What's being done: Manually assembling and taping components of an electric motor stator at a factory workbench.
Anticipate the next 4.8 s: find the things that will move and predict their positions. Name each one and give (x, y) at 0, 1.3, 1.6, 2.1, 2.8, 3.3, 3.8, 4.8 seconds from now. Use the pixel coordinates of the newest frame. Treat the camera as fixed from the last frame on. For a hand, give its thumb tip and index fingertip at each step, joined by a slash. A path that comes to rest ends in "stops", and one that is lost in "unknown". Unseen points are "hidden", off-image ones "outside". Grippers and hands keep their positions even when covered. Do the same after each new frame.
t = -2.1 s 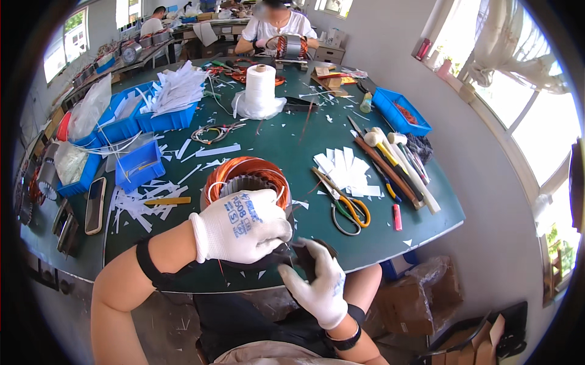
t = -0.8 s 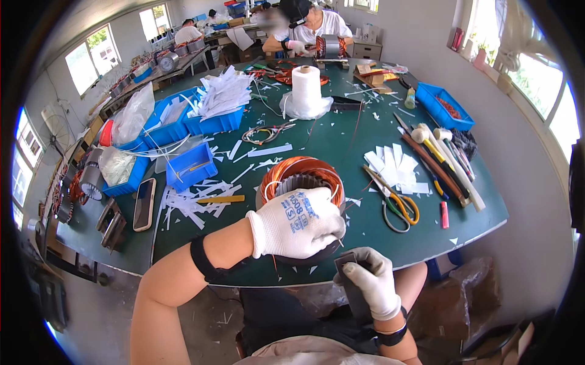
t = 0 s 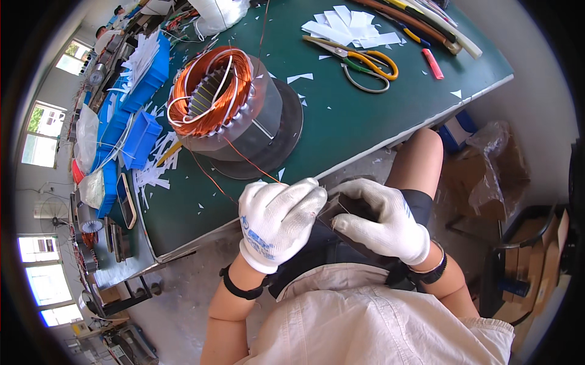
motor stator with copper windings: (225, 106) (225, 106) (225, 106) (225, 106) (226, 102) (213, 105) (215, 82) (215, 82)
black V-shaped wire scraper: (352, 224) (379, 236) (380, 195) (381, 202) (393, 188) (380, 183) (363, 219) (302, 168)
left hand: (310, 207)/(324, 195) (329, 209)/(341, 201) (333, 199)/(343, 190) (335, 197)/(344, 187) (224, 141)/(208, 98) (257, 152)/(265, 146) (290, 165)/(298, 154) (255, 123)/(262, 120)
right hand: (340, 229)/(336, 198) (365, 219)/(353, 210) (375, 218)/(372, 186) (364, 210)/(369, 182) (371, 215)/(387, 160) (366, 211)/(377, 154) (352, 188)/(334, 171) (295, 133)/(279, 134)

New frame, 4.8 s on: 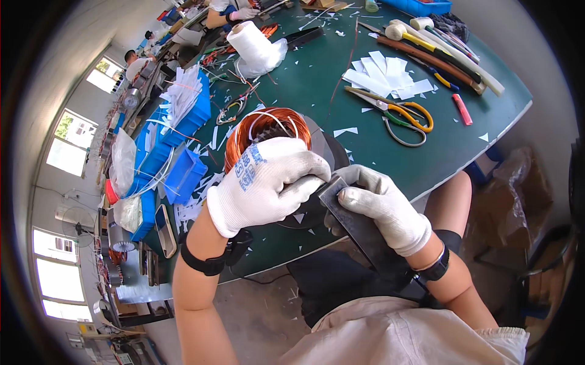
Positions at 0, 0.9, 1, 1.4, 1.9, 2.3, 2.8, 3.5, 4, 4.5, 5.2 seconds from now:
black V-shaped wire scraper: (356, 222) (371, 238) (351, 222) (367, 239) (362, 202) (371, 197) (375, 213) (351, 191) (354, 204) (365, 231) (350, 200)
right hand: (353, 193)/(334, 189) (353, 207)/(334, 208) (341, 199)/(324, 198) (349, 211)/(333, 206) (342, 216)/(348, 193) (342, 208)/(349, 183) (343, 220)/(352, 192) (335, 216)/(344, 183) (337, 209)/(336, 191) (350, 201)/(331, 201) (340, 221)/(347, 191)

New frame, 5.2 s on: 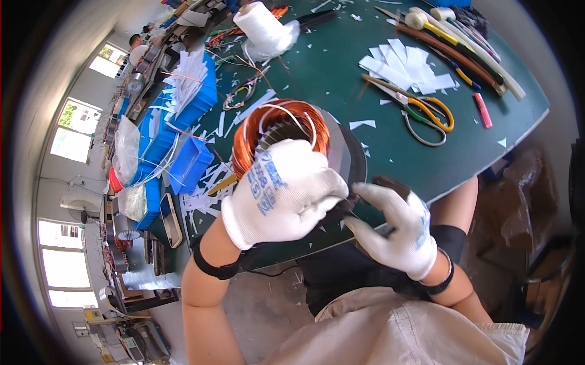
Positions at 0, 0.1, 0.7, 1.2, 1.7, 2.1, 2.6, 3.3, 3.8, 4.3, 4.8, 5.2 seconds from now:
black V-shaped wire scraper: (367, 203) (390, 218) (383, 209) (389, 216) (376, 196) (388, 213) (375, 237) (372, 226) (380, 200) (383, 246) (379, 197) (411, 232)
left hand: (332, 193)/(341, 189) (338, 196)/(345, 191) (338, 199)/(343, 193) (342, 197)/(343, 190) (337, 191)/(343, 188) (341, 195)/(347, 193) (338, 196)/(341, 191) (336, 192)/(339, 188) (341, 192)/(346, 189) (342, 200)/(345, 196) (338, 188)/(340, 183) (348, 211)/(352, 209)
right hand: (356, 223)/(366, 194) (364, 229)/(374, 199) (361, 227)/(372, 198) (364, 219)/(376, 202) (359, 216)/(369, 183) (367, 224)/(375, 196) (377, 208)/(356, 202) (367, 205)/(356, 192) (363, 215)/(370, 190) (370, 225)/(373, 199) (360, 210)/(367, 187) (390, 246)/(403, 213)

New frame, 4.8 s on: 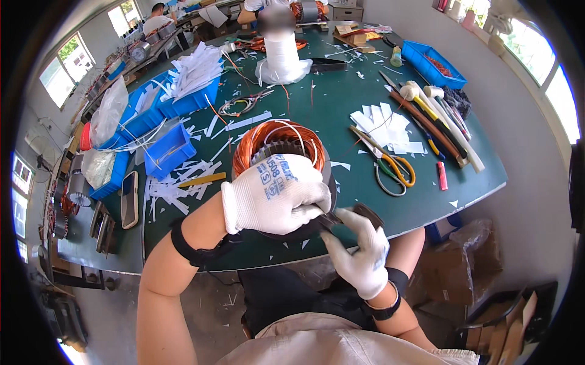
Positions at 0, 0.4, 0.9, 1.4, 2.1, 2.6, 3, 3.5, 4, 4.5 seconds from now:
motor stator with copper windings: (282, 153) (282, 153) (282, 153) (282, 153) (286, 168) (286, 174) stops
black V-shaped wire scraper: (347, 224) (367, 257) (364, 302) (402, 287) (435, 131) (411, 139) stops
left hand: (314, 210)/(317, 207) (319, 231)/(325, 229) (330, 262)/(344, 256) (332, 279)/(348, 273) (317, 226)/(303, 177) (238, 223)/(233, 204) (196, 197)/(202, 182) (186, 197)/(191, 182) (162, 197)/(167, 178) (243, 174)/(234, 145)
right hand: (325, 235)/(336, 215) (345, 271)/(360, 244) (357, 279)/(345, 270) (425, 258)/(402, 245) (440, 136)/(452, 133) (430, 177)/(448, 156) (394, 197)/(407, 173) (393, 196)/(404, 172) (392, 198)/(404, 176) (355, 165)/(348, 137)

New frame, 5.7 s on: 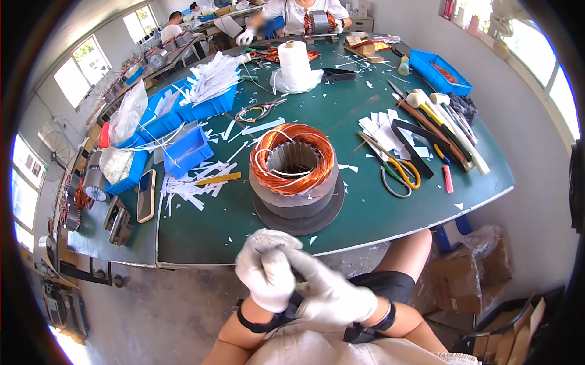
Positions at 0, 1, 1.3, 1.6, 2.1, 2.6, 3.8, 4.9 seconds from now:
white work glove with yellow cuff: (327, 292) (242, 244) stops
left hand: (284, 251)/(287, 242) (215, 193)/(214, 198) (210, 192)/(211, 200) (214, 194)/(214, 204) stops

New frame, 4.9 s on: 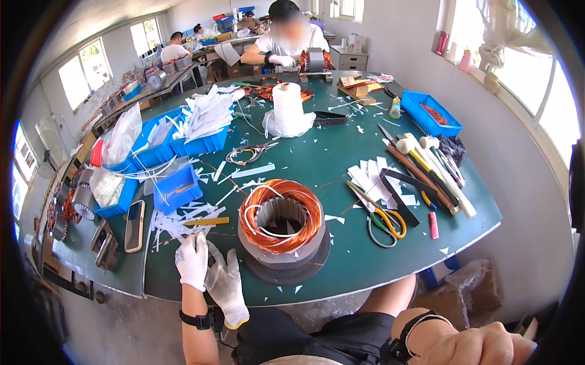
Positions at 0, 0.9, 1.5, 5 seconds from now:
left hand: (202, 235)/(201, 243) (206, 233)/(206, 234) (202, 238)/(202, 245) (220, 269)/(228, 258)

